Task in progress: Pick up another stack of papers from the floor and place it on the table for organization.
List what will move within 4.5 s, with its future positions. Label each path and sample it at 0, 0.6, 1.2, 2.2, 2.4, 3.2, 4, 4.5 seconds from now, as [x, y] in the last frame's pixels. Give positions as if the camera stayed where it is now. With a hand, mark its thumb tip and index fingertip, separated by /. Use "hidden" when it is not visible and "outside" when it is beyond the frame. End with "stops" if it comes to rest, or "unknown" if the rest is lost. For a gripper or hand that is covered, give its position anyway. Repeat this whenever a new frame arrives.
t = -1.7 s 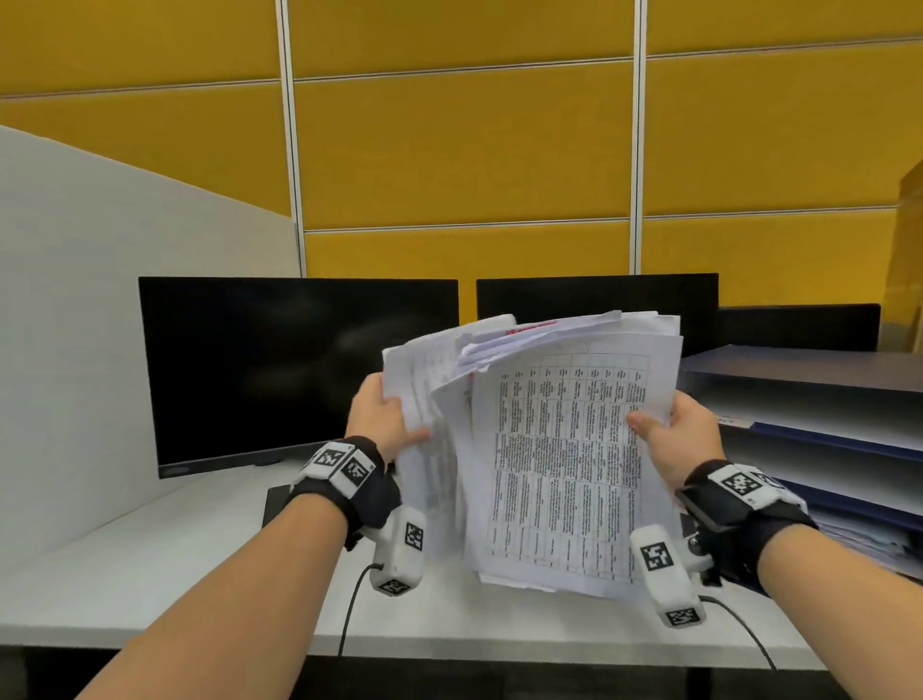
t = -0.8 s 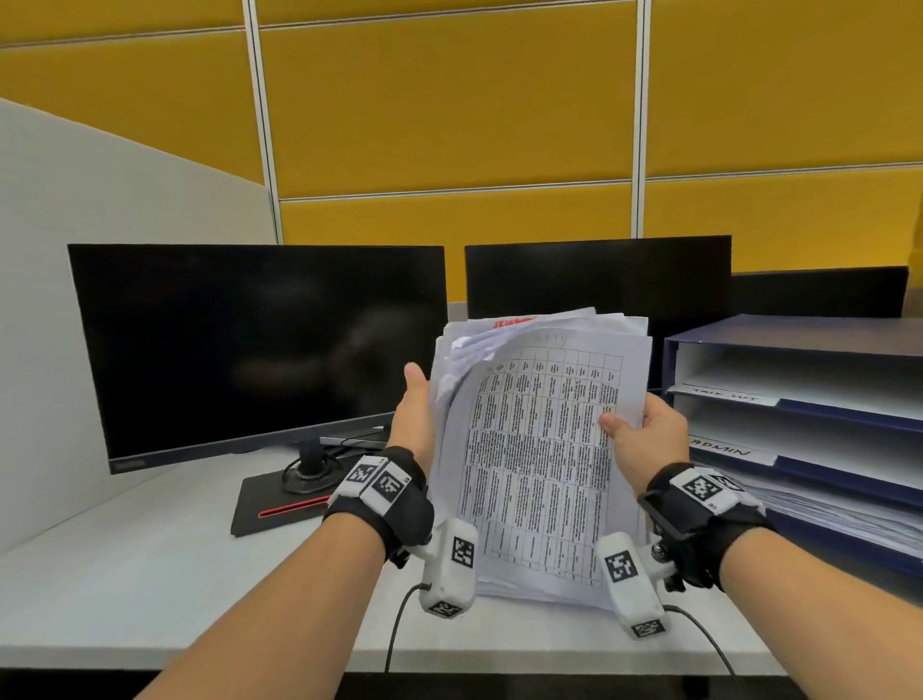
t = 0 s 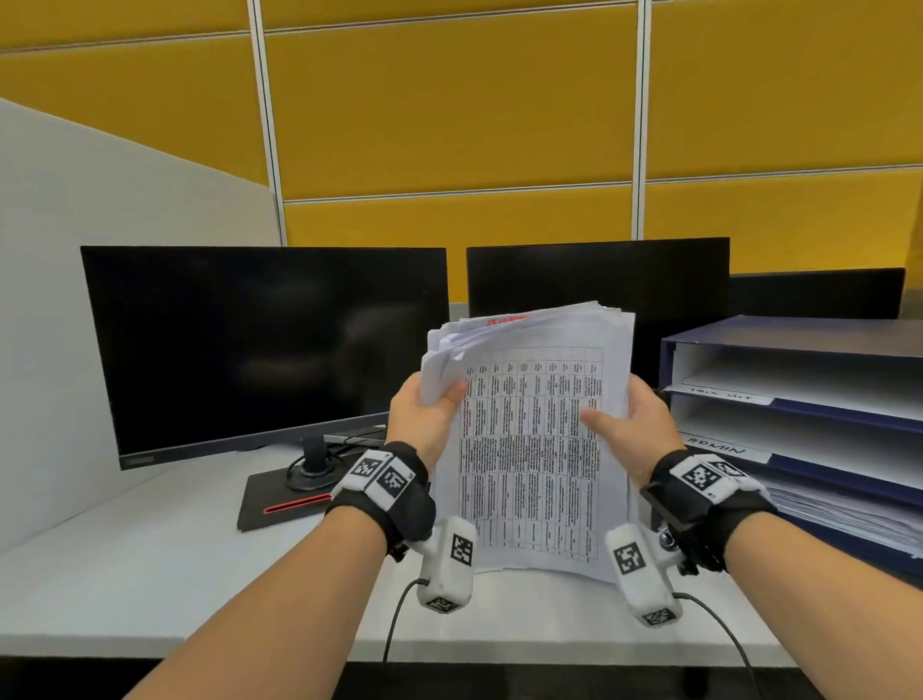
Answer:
left hand: [462, 379]/[458, 374] [480, 367]/[426, 347] [459, 381]/[431, 365] [453, 361]/[459, 335] [448, 374]/[452, 350] [455, 385]/[443, 352] [456, 399]/[446, 391] [458, 403]/[463, 379]
right hand: [583, 412]/[592, 377] [578, 391]/[608, 348] [571, 407]/[590, 360] [578, 439]/[582, 402] [583, 441]/[583, 404] stops

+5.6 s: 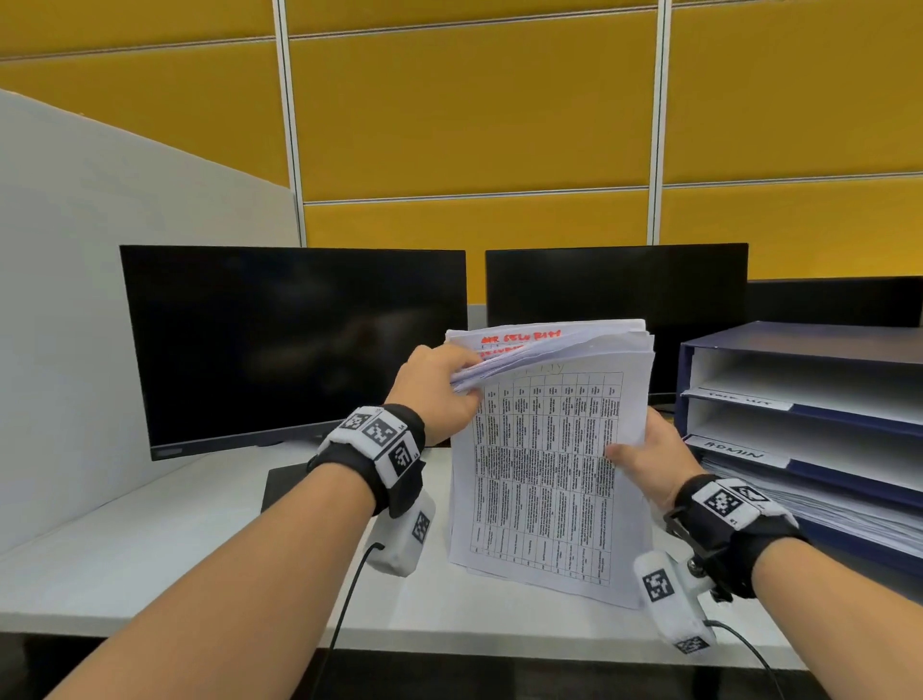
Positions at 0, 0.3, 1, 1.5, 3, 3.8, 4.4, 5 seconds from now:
stack of printed papers marked Security in red: [548, 462] [544, 458] [544, 462] [542, 463] [528, 451] [540, 465] [533, 424] [527, 437]
left hand: [486, 384]/[492, 377] [491, 377]/[479, 355] [422, 383]/[420, 352] [425, 400]/[408, 388] [346, 395]/[355, 390] [465, 377]/[468, 384] [466, 361]/[447, 355] [465, 357]/[456, 360]
right hand: [604, 451]/[601, 410] [600, 447]/[600, 407] [608, 450]/[607, 409] [607, 449]/[607, 410] [629, 431]/[625, 430] [594, 396]/[593, 386] [583, 392]/[598, 356] [569, 389]/[579, 358]

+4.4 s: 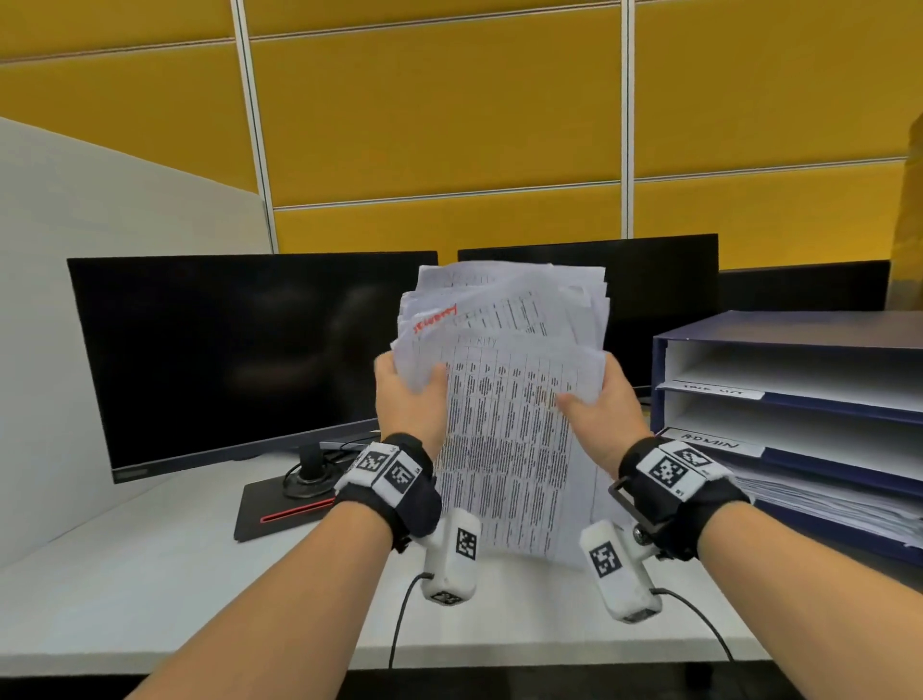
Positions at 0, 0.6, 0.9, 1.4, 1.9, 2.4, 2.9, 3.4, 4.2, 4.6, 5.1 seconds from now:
stack of printed papers marked Security in red: [508, 426] [501, 439] [502, 447] [506, 453] [506, 458] [514, 453] [513, 459] [517, 454] [515, 457] [500, 422] [522, 452]
left hand: [437, 364]/[417, 359] [435, 361]/[426, 364] [435, 362]/[414, 380] [436, 366]/[420, 365] [419, 357]/[419, 375] [435, 398]/[434, 423] [437, 453]/[437, 463] [444, 482]/[429, 476] [433, 514]/[421, 489] [428, 493]/[420, 481] [443, 525]/[435, 507]
right hand: [557, 390]/[571, 353] [542, 389]/[550, 357] [551, 399]/[568, 361] [563, 385]/[579, 352] [558, 391]/[575, 363] [567, 449]/[585, 413] [569, 477]/[580, 449] [575, 497]/[586, 460] [582, 527]/[588, 487] [593, 493]/[585, 459] [593, 539]/[601, 501]

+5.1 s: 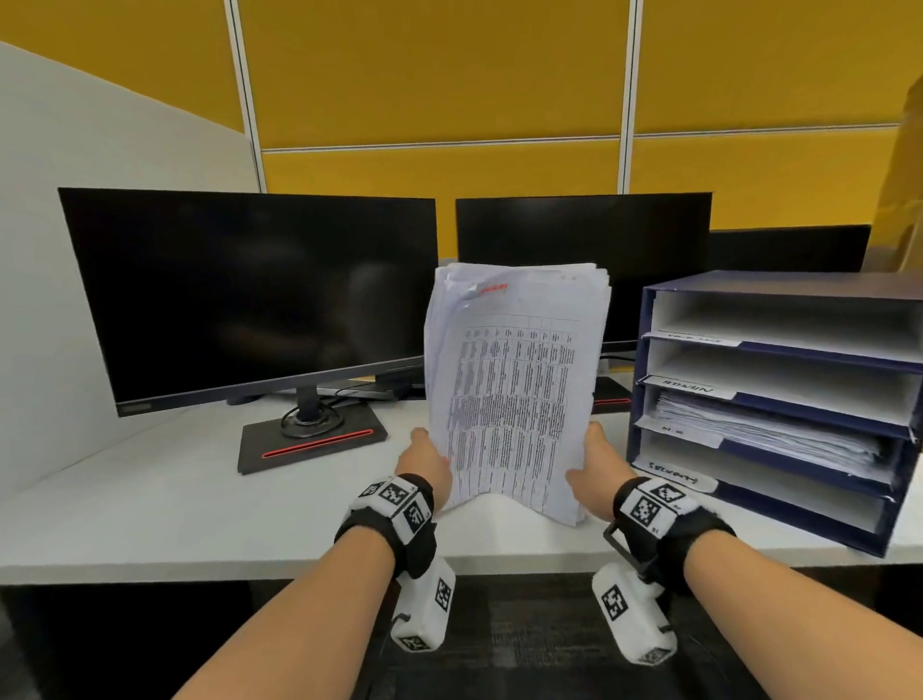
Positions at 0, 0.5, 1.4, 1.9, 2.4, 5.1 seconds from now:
stack of printed papers marked Security in red: [513, 393] [568, 402] [714, 585] [712, 599] [707, 580] [723, 481]
left hand: [438, 457]/[431, 443] [475, 447]/[471, 422] [588, 584]/[577, 565] [590, 577]/[562, 552] [575, 539]/[560, 519] [639, 461]/[620, 455]
right hand: [576, 470]/[584, 438] [657, 482]/[644, 462] outside/[842, 698] outside outside/[800, 674] [796, 504]/[806, 519]

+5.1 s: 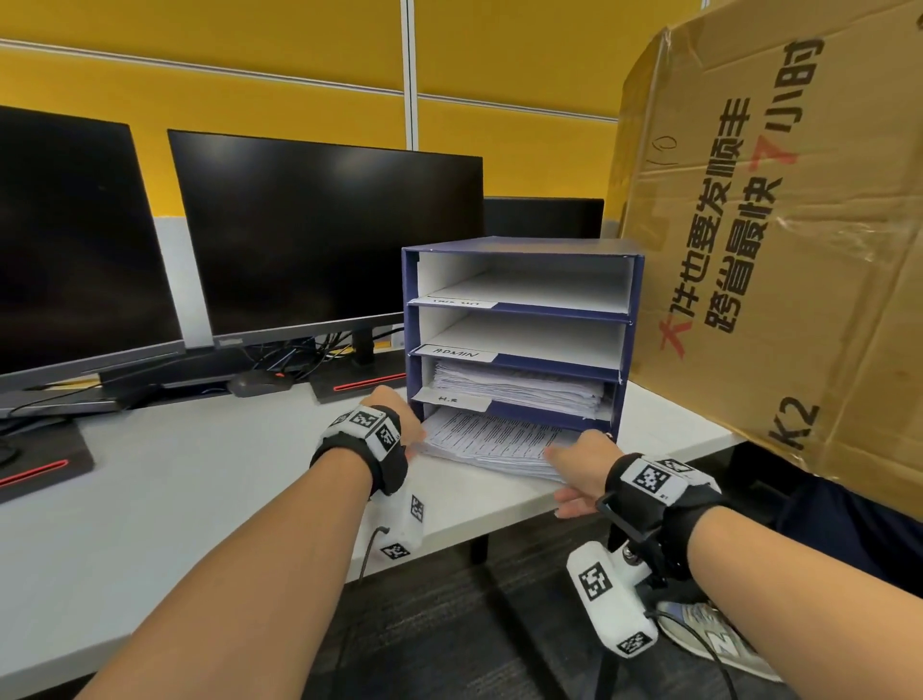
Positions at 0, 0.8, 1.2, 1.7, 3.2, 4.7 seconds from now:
stack of printed papers marked Security in red: [495, 442] [496, 443] [502, 438] [501, 437] [503, 437] [512, 435]
left hand: [422, 436]/[406, 432] [412, 447]/[408, 422] [424, 437]/[416, 419] [432, 430]/[421, 417] [425, 435]/[411, 422] [394, 445]/[406, 431]
right hand: [547, 453]/[557, 463] [553, 488]/[572, 474] [574, 466]/[570, 462] [576, 455]/[570, 453] [571, 469]/[562, 486] [537, 484]/[502, 450]

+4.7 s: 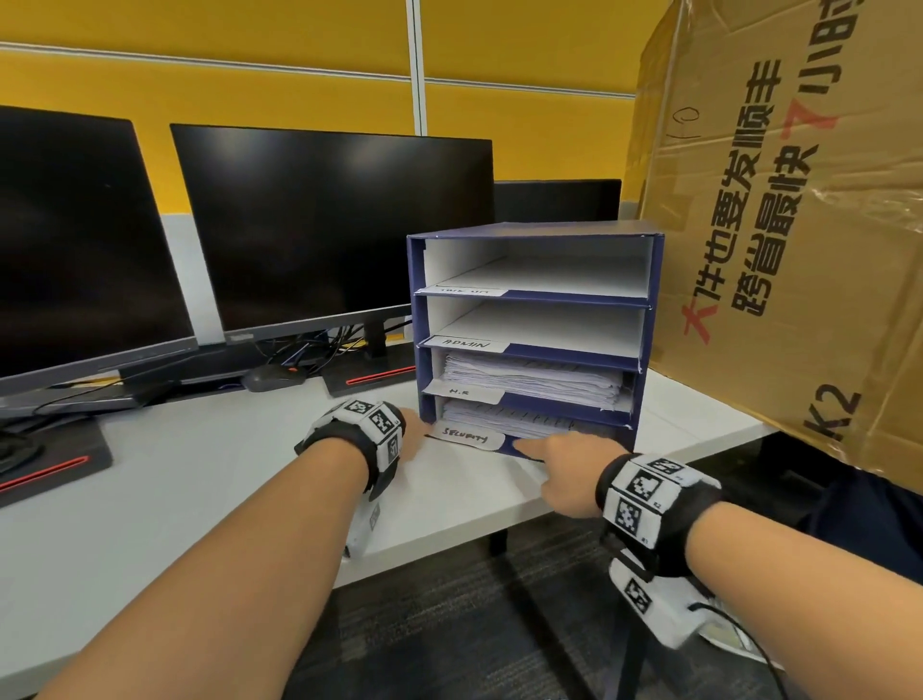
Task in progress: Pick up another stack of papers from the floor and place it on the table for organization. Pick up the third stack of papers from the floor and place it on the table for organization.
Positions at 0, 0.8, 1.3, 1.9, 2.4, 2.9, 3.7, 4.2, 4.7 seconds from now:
left hand: [405, 439]/[418, 425] [407, 442]/[412, 431] [220, 526]/[246, 512] outside outside outside outside outside outside
right hand: [553, 479]/[516, 443] [563, 476]/[540, 457] [514, 535]/[476, 521] outside outside outside outside outside outside

